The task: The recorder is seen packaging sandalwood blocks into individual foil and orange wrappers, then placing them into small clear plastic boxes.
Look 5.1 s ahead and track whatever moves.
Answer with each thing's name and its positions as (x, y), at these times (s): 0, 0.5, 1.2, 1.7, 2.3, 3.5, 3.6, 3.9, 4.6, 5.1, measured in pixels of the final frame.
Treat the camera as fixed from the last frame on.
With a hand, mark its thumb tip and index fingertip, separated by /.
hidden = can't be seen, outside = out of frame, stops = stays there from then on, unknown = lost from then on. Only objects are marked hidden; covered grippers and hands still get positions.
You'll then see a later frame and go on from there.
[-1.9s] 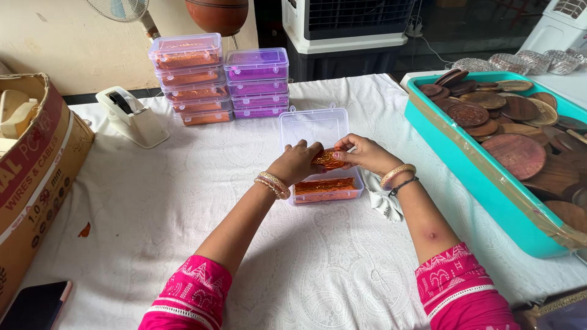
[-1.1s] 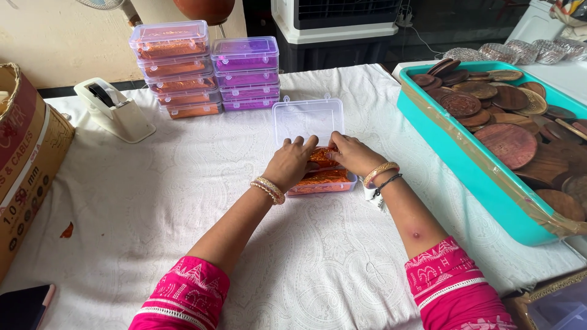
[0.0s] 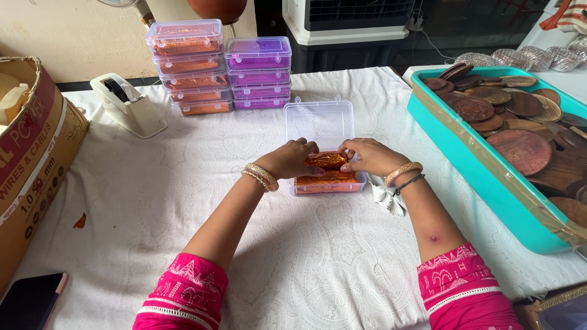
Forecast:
orange foil-wrapped block: (327, 160) (323, 160) (323, 160) (323, 160) (323, 160) (326, 161) (327, 161) (326, 161) (321, 156) (321, 148)
clear plastic box with hinged lid: (327, 176) (327, 176) (326, 172) (328, 170) (328, 169) (328, 171) (328, 171) (328, 171) (326, 165) (324, 156)
white wiping cloth: (387, 197) (387, 197) (389, 184) (351, 117) (385, 144) (392, 140) stops
left hand: (323, 177)/(315, 155) (313, 151)/(302, 133) (305, 132)/(303, 122) (297, 129)/(298, 130) (307, 165)/(318, 152) (313, 198)/(323, 153) (313, 198)/(323, 153) (306, 203)/(322, 153) (295, 192)/(317, 141) (296, 179)/(311, 133)
right hand: (342, 170)/(340, 155) (354, 156)/(356, 147) (382, 171)/(383, 166) (336, 142)/(332, 130) (396, 137)/(394, 134) (354, 197)/(362, 175) (354, 196)/(362, 175) (354, 195)/(361, 174) (354, 142)/(363, 146) (346, 143)/(344, 138)

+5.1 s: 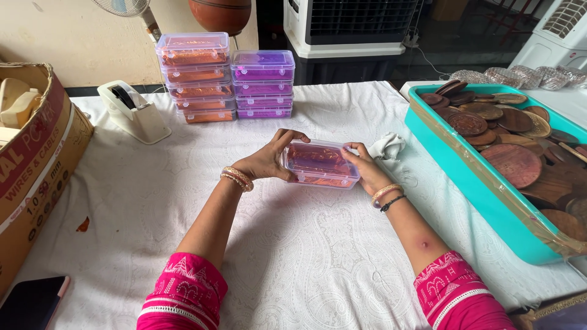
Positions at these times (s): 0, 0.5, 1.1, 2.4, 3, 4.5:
orange foil-wrapped block: (318, 156) (335, 141) (317, 139) (191, 136) (191, 136) (166, 129)
clear plastic box with hinged lid: (321, 164) (334, 147) (317, 145) (194, 142) (194, 142) (168, 135)
cream tape dispenser: (134, 113) (134, 113) (134, 113) (131, 106) (116, 107) (100, 111)
left hand: (294, 187)/(308, 141) (319, 171)/(333, 154) (305, 164)/(319, 146) (167, 127)/(160, 124) (130, 129)/(116, 123) (153, 153)/(152, 126)
right hand: (342, 151)/(341, 146) (362, 143)/(363, 134) (363, 141)/(354, 137) (343, 159)/(340, 156) (339, 164)/(338, 157) (334, 167)/(332, 160)

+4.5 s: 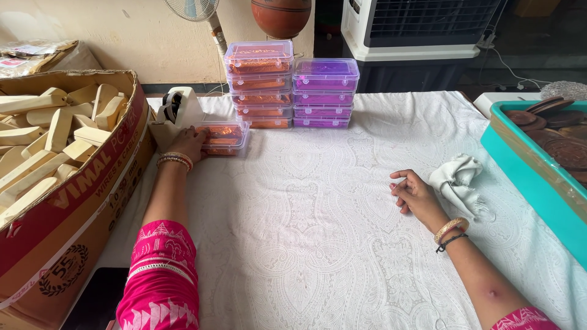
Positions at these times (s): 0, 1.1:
orange foil-wrapped block: (219, 133) (200, 139)
clear plastic box with hinged lid: (221, 138) (197, 145)
white wiping cloth: (458, 181) (435, 176)
left hand: (205, 155)/(207, 129) (273, 206)/(279, 181)
right hand: (391, 188)/(389, 180) (417, 188)/(420, 171)

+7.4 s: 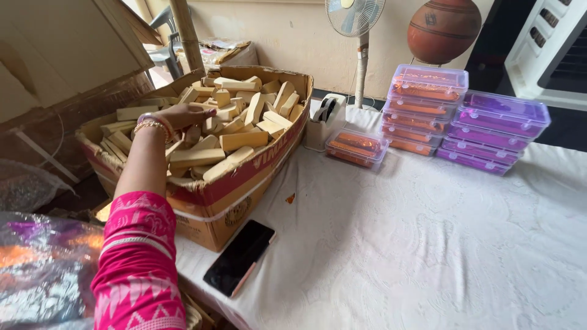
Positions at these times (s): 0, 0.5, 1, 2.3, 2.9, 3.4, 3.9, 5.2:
white wiping cloth: hidden (586, 269) (503, 271) (560, 270) (552, 272) stops
grooved sandalwood block: (204, 108) (251, 78) (479, 245) (421, 242) stops
flat sandalwood block: (244, 140) (244, 140) (244, 140) (244, 140) (244, 140) (244, 140) (244, 140) (276, 124)
left hand: (215, 113)/(204, 131) (257, 86)/(243, 72) (478, 257)/(481, 232) (413, 218)/(398, 207) (254, 258)/(234, 237) (236, 256)/(236, 231) (247, 259)/(231, 233) (255, 111)/(260, 110)

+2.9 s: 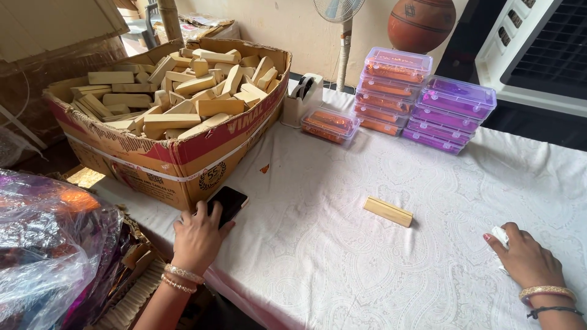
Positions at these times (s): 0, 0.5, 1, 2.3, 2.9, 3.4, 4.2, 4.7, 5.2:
white wiping cloth: (500, 240) (500, 238) (498, 238) (497, 239) (492, 239) (500, 234) (434, 228) (465, 236) (467, 230)
rounded sandalwood block: hidden hidden hidden hidden hidden hidden (431, 217) (432, 224) (413, 242)
flat sandalwood block: (219, 107) (219, 107) (219, 107) (258, 94) (218, 117) stops
left hand: (234, 223)/(215, 204) (216, 222)/(217, 199) (227, 223)/(213, 199) (238, 81)/(244, 81) (214, 59)/(203, 61) (210, 79)/(200, 76) (435, 224)/(438, 212) (422, 201)/(423, 200) (383, 221)/(389, 200)
right hand: (487, 237)/(507, 236) (487, 235)/(505, 235) (488, 237)/(505, 236) (499, 249)/(502, 230) (498, 250)/(499, 234) (498, 243)/(505, 228) (416, 234)/(444, 198) (445, 231)/(461, 249) (486, 216)/(464, 218)

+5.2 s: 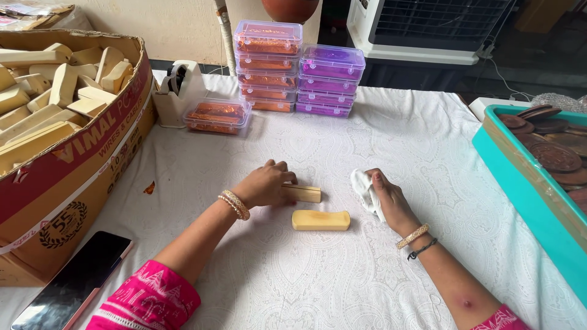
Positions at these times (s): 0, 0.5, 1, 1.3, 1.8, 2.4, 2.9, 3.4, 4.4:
white wiping cloth: (366, 192) (341, 206) (355, 192) (376, 180) (366, 194) (354, 207) (366, 200) (407, 183) (405, 179)
grooved sandalwood block: (300, 193) (327, 198) (339, 196) (343, 195) (340, 194) (330, 203) (321, 192) (291, 159) (295, 157)
rounded sandalwood block: (321, 220) (321, 220) (321, 220) (332, 210) (328, 209) (326, 210) (318, 198) (291, 166) (296, 164)
left hand: (294, 208)/(295, 184) (324, 208)/(334, 199) (327, 217)/(324, 196) (326, 226)/(331, 202) (316, 218)/(325, 178) (316, 219)/(326, 189) (307, 207)/(314, 187) (287, 177)/(278, 158) (11, 147)/outside
right hand: (376, 176)/(362, 181) (337, 203)/(332, 182) (359, 192)/(351, 179) (378, 186)/(371, 176) (357, 201)/(363, 190) (338, 222)/(348, 203) (360, 191)/(359, 186) (403, 185)/(408, 176) (404, 182)/(411, 175)

